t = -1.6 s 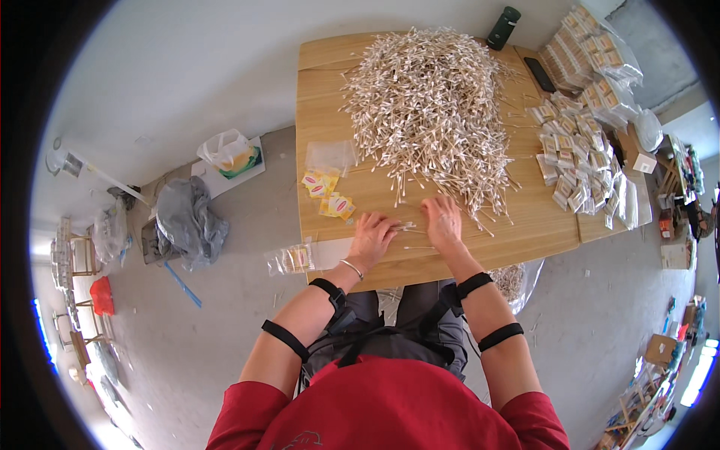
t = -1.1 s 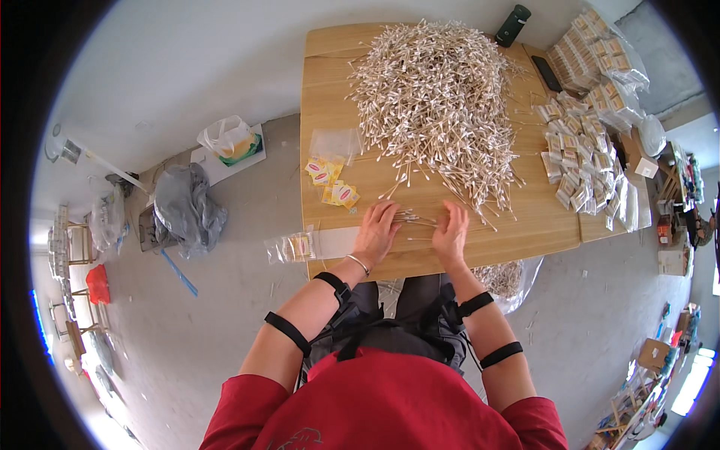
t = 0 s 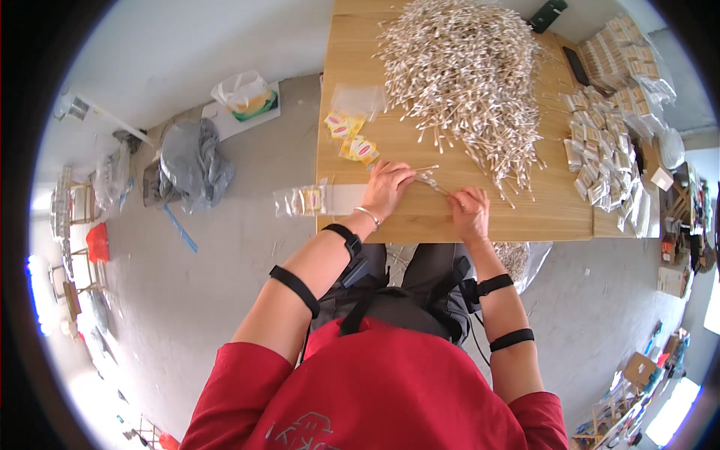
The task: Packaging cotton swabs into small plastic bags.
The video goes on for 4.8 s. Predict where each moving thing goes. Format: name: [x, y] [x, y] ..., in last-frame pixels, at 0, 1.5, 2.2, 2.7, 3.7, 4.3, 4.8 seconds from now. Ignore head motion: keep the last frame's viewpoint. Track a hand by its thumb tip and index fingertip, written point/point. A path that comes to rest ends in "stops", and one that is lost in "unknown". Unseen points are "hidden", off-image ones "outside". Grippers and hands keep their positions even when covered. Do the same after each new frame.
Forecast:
bunch of cotton swabs: [428, 182] [406, 186] [419, 188] [419, 188] [417, 188] [405, 186] [402, 187]
left hand: [410, 180]/[413, 173] [392, 172]/[392, 155] [408, 196]/[402, 159] [397, 186]/[393, 156] [406, 184]/[413, 166] [394, 185]/[392, 162] [387, 175]/[389, 158]
right hand: [451, 200]/[452, 195] [396, 212]/[421, 174] [439, 147]/[446, 146] [442, 169]/[442, 164] [450, 174]/[448, 152] [400, 198]/[421, 165] [386, 214]/[413, 174]

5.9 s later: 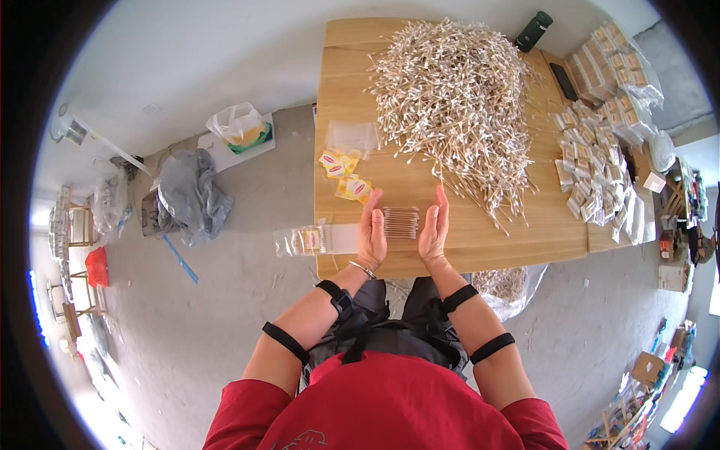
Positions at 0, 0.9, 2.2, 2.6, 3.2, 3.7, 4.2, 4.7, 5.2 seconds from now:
left hand: [378, 210]/[379, 193] [371, 207]/[378, 190] [374, 209]/[379, 192] [380, 237]/[381, 217] [391, 265]/[392, 233] [396, 264]/[392, 229] [398, 261]/[391, 225] [401, 256]/[391, 220] [400, 251]/[389, 212]
right hand: [431, 206]/[436, 186] [406, 223]/[411, 196] [391, 250]/[410, 208] [388, 250]/[410, 206] unknown

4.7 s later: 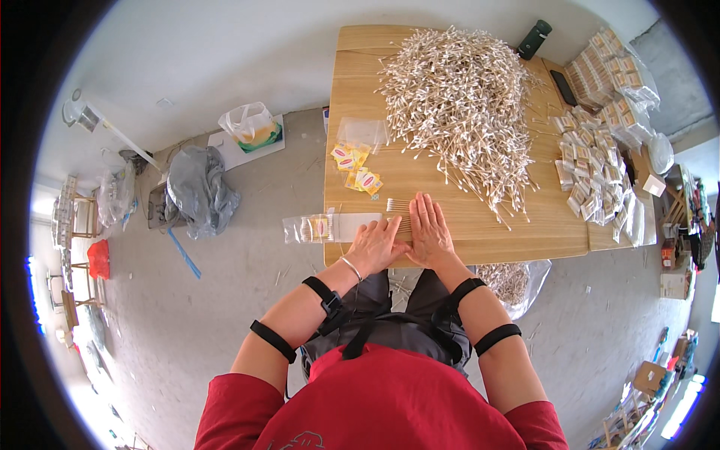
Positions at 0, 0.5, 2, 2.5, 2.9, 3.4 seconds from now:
left hand: [406, 248]/[397, 214] [405, 244]/[395, 207] [394, 200]/[393, 197] [381, 206]/[379, 190] [376, 211]/[378, 195] [374, 209]/[380, 194]

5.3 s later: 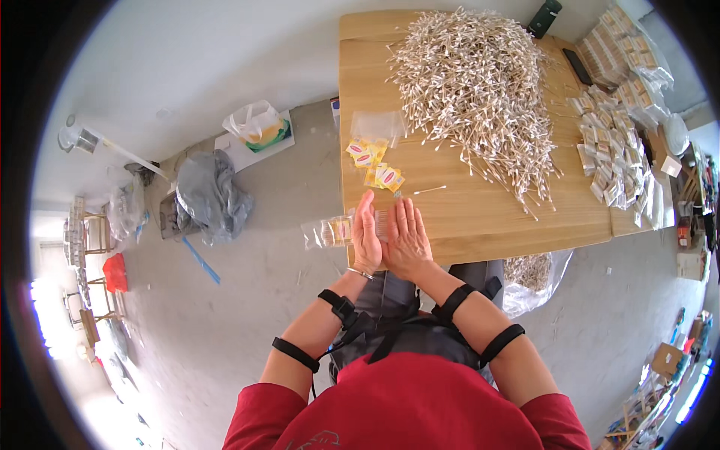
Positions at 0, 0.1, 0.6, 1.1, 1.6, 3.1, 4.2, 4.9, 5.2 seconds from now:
bunch of cotton swabs: [384, 225] [383, 226] [383, 228] [370, 228] [359, 231] hidden hidden hidden hidden
small clear bag with yellow label: [328, 232] [328, 232] [328, 232] [338, 231] [351, 231] [340, 231] [338, 234] [341, 229] [333, 230]
left hand: [365, 211]/[370, 193] [368, 212]/[371, 195] [375, 216]/[373, 197] [334, 222]/[316, 206] [333, 216]/[345, 210] [331, 222]/[334, 205] [322, 224]/[333, 207] [338, 237]/[333, 216] [328, 227]/[328, 215]
right hand: [380, 241]/[394, 206] [381, 243]/[394, 209] [380, 244]/[393, 210] [372, 248]/[385, 210] [358, 250]/[371, 211] [344, 224]/[356, 192] [344, 221]/[352, 193] [354, 225]/[357, 197] [344, 229]/[342, 203]

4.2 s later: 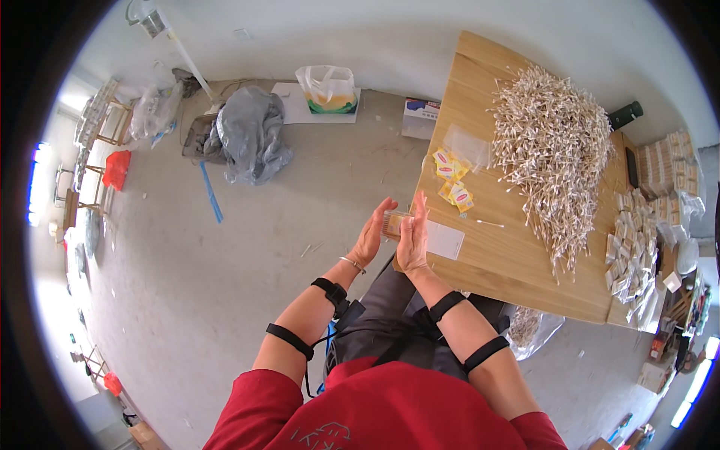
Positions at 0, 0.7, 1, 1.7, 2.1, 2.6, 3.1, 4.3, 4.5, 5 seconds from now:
left hand: [378, 210]/[390, 198] [383, 228]/[385, 207] [376, 215]/[379, 203] [463, 240]/[479, 221] [465, 245]/[480, 238] [471, 243]/[480, 235] [480, 242]/[489, 230] [479, 246]/[483, 242] stops
right hand: [407, 217]/[420, 194] [410, 225]/[423, 200] [396, 224]/[409, 199] [524, 251]/[529, 246] [514, 239]/[517, 232] [487, 215]/[500, 211] [494, 240]/[494, 235] [502, 226]/[505, 220] [495, 229]/[497, 224] [501, 219]/[498, 212]

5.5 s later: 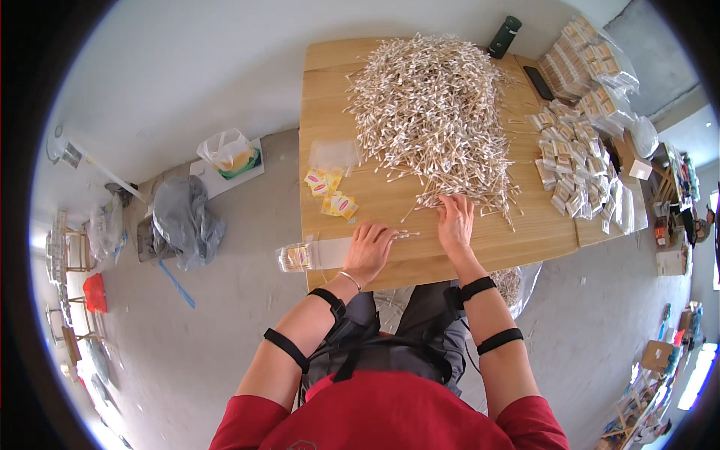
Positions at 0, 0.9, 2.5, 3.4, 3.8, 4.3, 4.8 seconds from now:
left hand: [391, 242]/[393, 230] [387, 220]/[390, 217] [393, 241]/[386, 222] [398, 253]/[393, 228] [396, 244]/[391, 222] stops
right hand: [439, 210]/[439, 197] [421, 214]/[416, 204] [411, 222]/[403, 213] [402, 213]/[402, 208] [435, 203]/[436, 198] [406, 211]/[402, 207] [436, 197]/[435, 190]

